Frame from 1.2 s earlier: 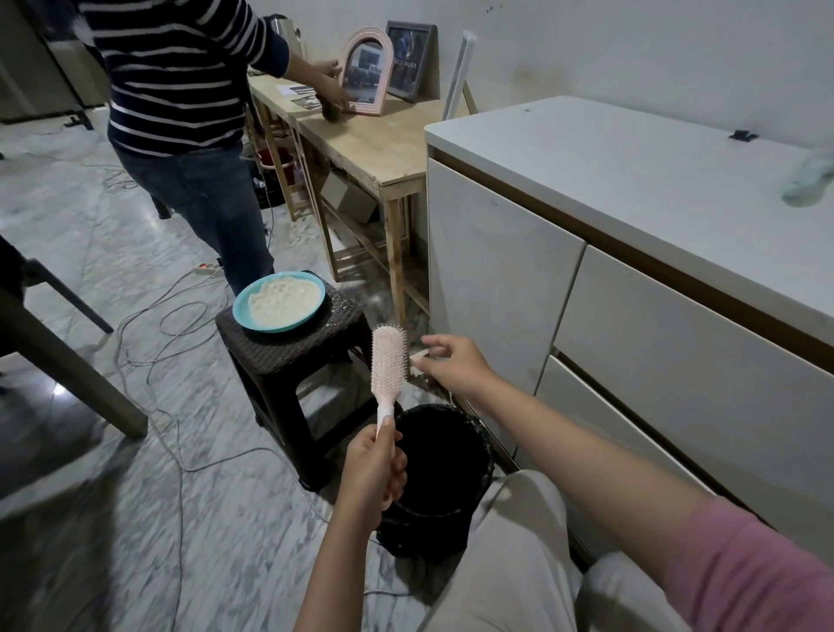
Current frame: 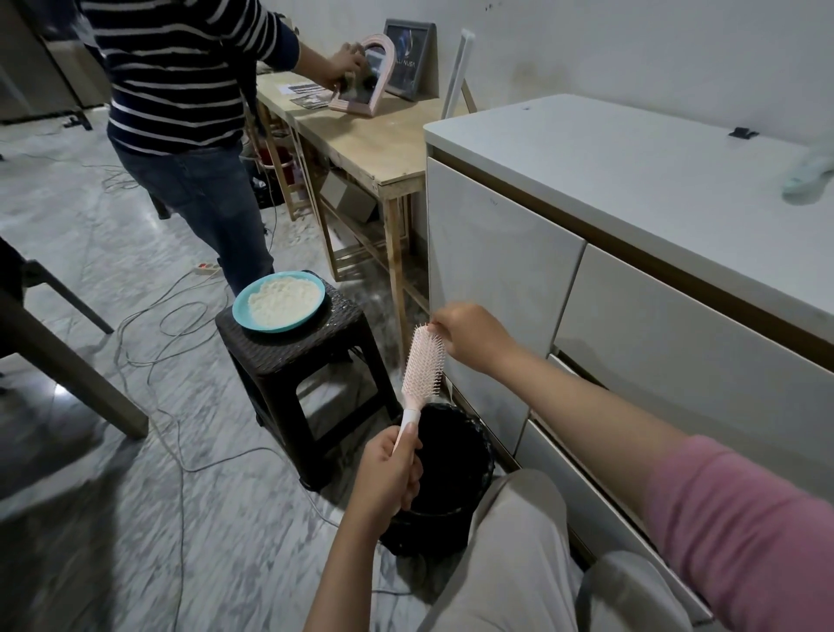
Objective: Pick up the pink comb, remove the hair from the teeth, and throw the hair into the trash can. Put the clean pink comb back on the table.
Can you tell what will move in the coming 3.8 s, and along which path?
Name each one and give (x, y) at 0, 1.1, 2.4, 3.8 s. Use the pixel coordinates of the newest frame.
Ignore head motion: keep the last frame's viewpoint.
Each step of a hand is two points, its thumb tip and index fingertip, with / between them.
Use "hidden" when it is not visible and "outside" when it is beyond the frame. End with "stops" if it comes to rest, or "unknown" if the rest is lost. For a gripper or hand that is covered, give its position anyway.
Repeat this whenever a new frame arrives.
pink hairbrush: (417, 388) (343, 424) (447, 266) outside
left hand: (414, 422)/(419, 448) (350, 442)/(359, 465) (445, 299)/(464, 311) outside
right hand: (436, 324)/(439, 329) (452, 372)/(452, 374) (461, 222)/(471, 215) outside

